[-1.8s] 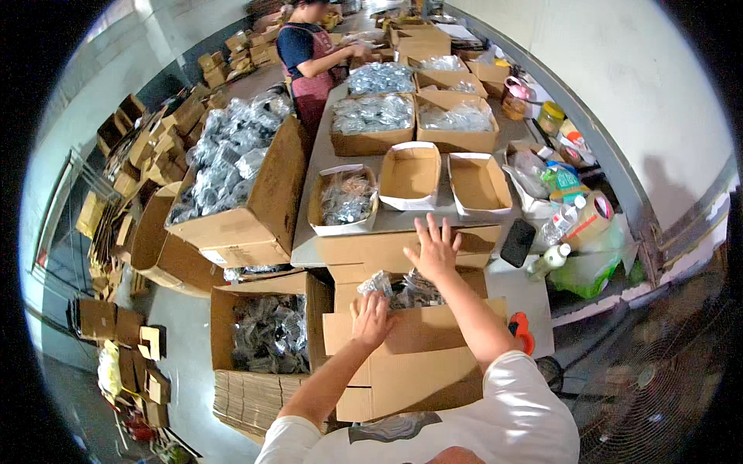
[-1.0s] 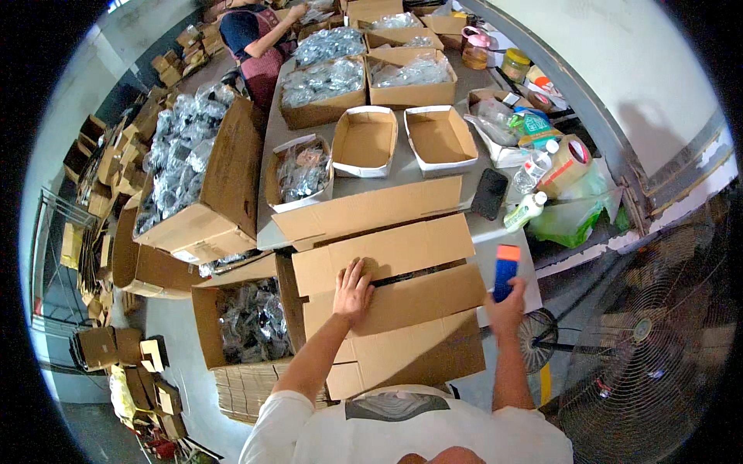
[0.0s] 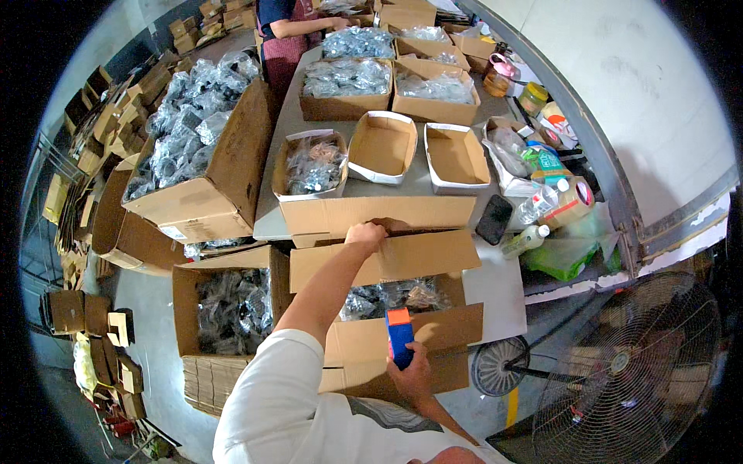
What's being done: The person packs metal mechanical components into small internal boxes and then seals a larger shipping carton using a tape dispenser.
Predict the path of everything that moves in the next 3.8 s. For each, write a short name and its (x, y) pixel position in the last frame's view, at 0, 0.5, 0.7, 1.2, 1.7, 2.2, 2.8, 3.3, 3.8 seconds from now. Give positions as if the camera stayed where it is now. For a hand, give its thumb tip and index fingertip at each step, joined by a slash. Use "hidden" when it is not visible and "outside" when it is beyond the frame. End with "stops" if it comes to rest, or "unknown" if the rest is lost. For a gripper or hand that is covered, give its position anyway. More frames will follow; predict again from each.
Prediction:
brown cardboard carton: (389, 296) (389, 300) (389, 299) (385, 301) (382, 290) (382, 285) (378, 284) (364, 297) (371, 316)
blue and orange tape dispenser: (401, 336) (400, 339) (398, 339) (392, 348) (388, 351) (387, 380) (396, 328) (337, 331) (337, 331)
left hand: (383, 236)/(379, 235) (379, 245)/(373, 232) (383, 336)/(380, 296) (387, 347)/(384, 322) (392, 327)/(379, 290) (386, 323)/(385, 281) (401, 328)/(398, 301) (364, 322)/(339, 314) (328, 344)/(323, 350)
right hand: (389, 360)/(410, 346) (394, 359)/(408, 343) (396, 353)/(408, 335) (398, 355)/(410, 335) (395, 357)/(406, 336) (397, 387)/(406, 367) (409, 333)/(412, 317) (335, 250)/(334, 241) (326, 281)/(319, 272)

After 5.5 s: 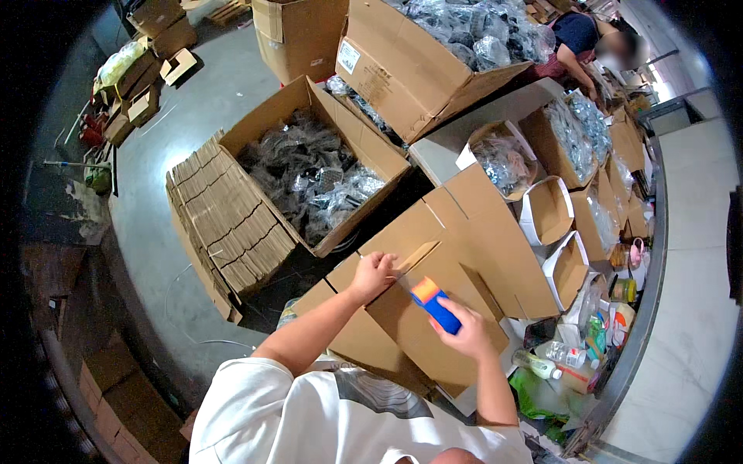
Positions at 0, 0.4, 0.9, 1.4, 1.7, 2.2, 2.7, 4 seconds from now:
brown cardboard carton: (435, 307) (434, 313) (435, 317) (434, 327) (437, 335) (411, 325) (383, 316) (424, 336)
blue and orange tape dispenser: (437, 306) (441, 316) (467, 347) (471, 363) (471, 363) (471, 363) (471, 363) (467, 352)
left hand: (399, 262)/(400, 265) (379, 270)/(369, 264) (415, 270)/(409, 251) (462, 306)/(456, 299) (467, 323)/(454, 318) (463, 304)/(467, 298) (422, 320)/(419, 314) (441, 351)/(446, 346)
right hand: (441, 325)/(442, 299) (444, 333)/(439, 307) (455, 369)/(457, 341) (473, 350)/(474, 346) (472, 359)/(481, 356) (440, 358)/(431, 345) (430, 351)/(444, 357) (470, 348)/(474, 351)

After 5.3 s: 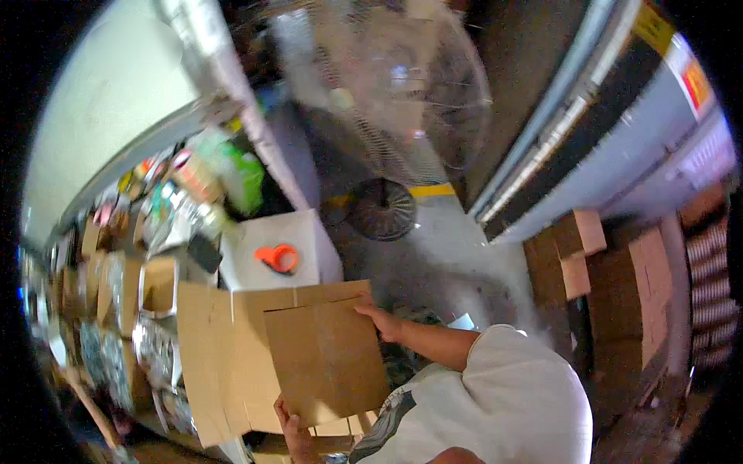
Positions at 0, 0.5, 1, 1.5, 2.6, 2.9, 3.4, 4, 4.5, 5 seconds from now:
brown cardboard carton: (326, 360) (495, 293) (577, 300) (572, 284) hidden hidden hidden hidden hidden hidden
bagged dark metal part: hidden hidden hidden hidden hidden (324, 447) outside (253, 385) stops
bagged dark metal part: hidden hidden hidden hidden hidden hidden hidden hidden (324, 423) (313, 437)
bagged dark metal part: hidden hidden hidden hidden hidden hidden hidden hidden (342, 425) (334, 444)
left hand: (286, 411)/(280, 392) (454, 304)/(451, 283) (478, 329)/(473, 322) (484, 329)/(483, 319) (335, 462)/(339, 461) (330, 445)/(338, 444) outside (328, 452)/(333, 455) (334, 427)/(323, 423) (318, 438)/(304, 432)
right hand: (356, 304)/(347, 304) (513, 317)/(498, 309) (584, 320)/(581, 317) (575, 297)/(576, 305) (324, 372)/(321, 365) (302, 372)/(285, 369) (295, 373)/(281, 364) (250, 352)/(249, 351) (281, 335)/(276, 323) (298, 350)/(295, 342)

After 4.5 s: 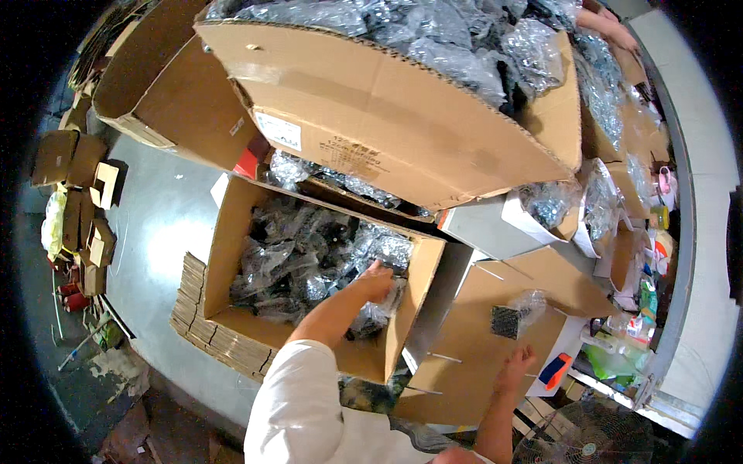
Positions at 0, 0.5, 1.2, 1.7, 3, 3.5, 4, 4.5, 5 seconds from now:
brown cardboard carton: (488, 336) (488, 336) (488, 336) (488, 336) (488, 336) (488, 336) (488, 336) (488, 336) (478, 318)
bagged dark metal part: (381, 284) (384, 277) (523, 317) (493, 346) (503, 331) stops
bagged dark metal part: (374, 311) (375, 310) (502, 377) (480, 379) (494, 370) (483, 364) (494, 360) (489, 365) (507, 376)
white cardboard tray: (598, 209) (598, 209) (598, 209) (598, 209) (581, 193) (621, 222) (595, 350) (537, 341) (561, 360)
bunch of clear hardware bags: (600, 204) (600, 204) (600, 204) (600, 204) (600, 204) (626, 220) (602, 359) (589, 367) (574, 375)
left hand: (376, 300)/(383, 285) (385, 294)/(395, 273) (492, 360)/(494, 343) (471, 361)/(469, 346) (498, 368)/(490, 344) (488, 358)/(487, 338) (493, 351)/(508, 339) (499, 359)/(503, 334) (441, 401)/(458, 394)
right hand: (520, 350)/(527, 346) (504, 366)/(509, 362) (521, 341)/(519, 324) (502, 338)/(522, 321) (568, 215)/(560, 212) (605, 243)/(604, 240) (574, 387)/(576, 384) (496, 364)/(525, 369) (526, 385)/(550, 385)

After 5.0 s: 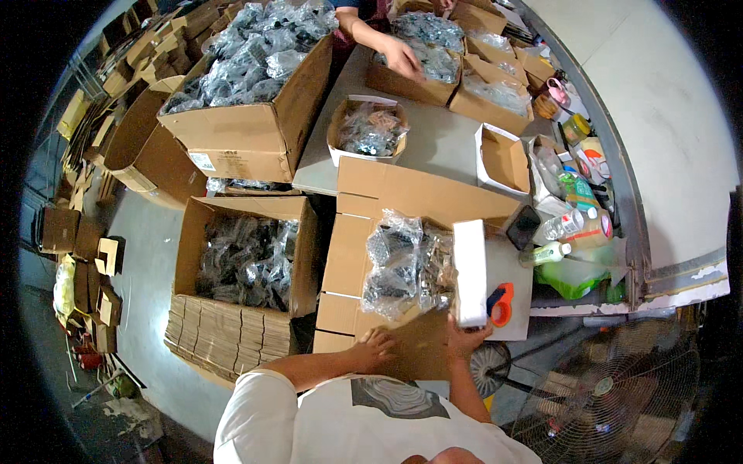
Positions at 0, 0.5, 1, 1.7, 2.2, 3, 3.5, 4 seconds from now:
blue and orange tape dispenser: (500, 305) (500, 305) (500, 305) (500, 305) (501, 302) (432, 280) (426, 306) (427, 304)
brown cardboard carton: (401, 278) (406, 275) (409, 266) (423, 262) (420, 259) (417, 256) (410, 272) (413, 273)
white cardboard tray: (469, 273) (516, 180) (449, 150) stops
left hand: (381, 362)/(397, 352) (380, 368)/(386, 357) (383, 335)/(380, 332) (396, 260)/(399, 239) (413, 278)/(422, 254) (435, 245)/(433, 258) (424, 228)/(421, 226) (429, 237)/(432, 225)
right hand: (448, 315)/(485, 312) (523, 224)/(540, 230) (465, 168)/(469, 168) (441, 259)/(447, 240) (488, 312)/(493, 305) (414, 298)/(438, 291) (411, 322)/(434, 316) (414, 320)/(435, 313)

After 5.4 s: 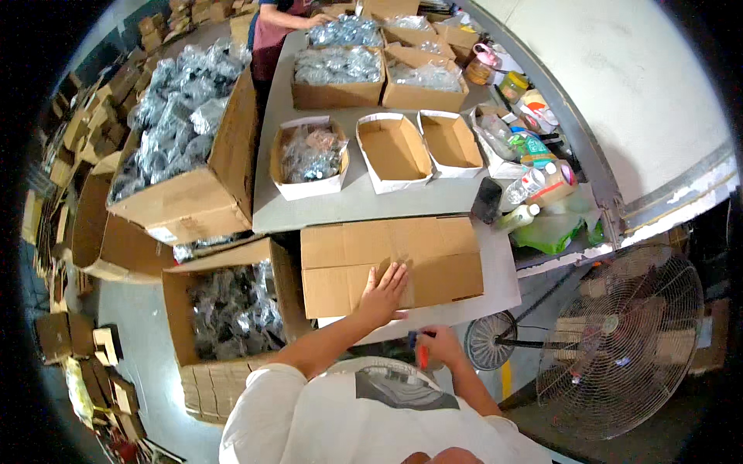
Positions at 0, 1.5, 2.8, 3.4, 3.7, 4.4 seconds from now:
blue and orange tape dispenser: (420, 347) (400, 278) stops
brown cardboard carton: (391, 264) (386, 264) (373, 289) (371, 293) (374, 291) (382, 292)
left hand: (402, 316)/(407, 272) (347, 289)/(349, 286) (338, 321)/(344, 319) (339, 324)/(348, 321) (340, 327)/(351, 325) (357, 284)/(360, 287)
right hand: (421, 328)/(423, 321) (334, 230)/(329, 218) (311, 258)/(307, 254) (321, 261)/(308, 256) (323, 269)/(317, 265) (316, 264)/(319, 253)

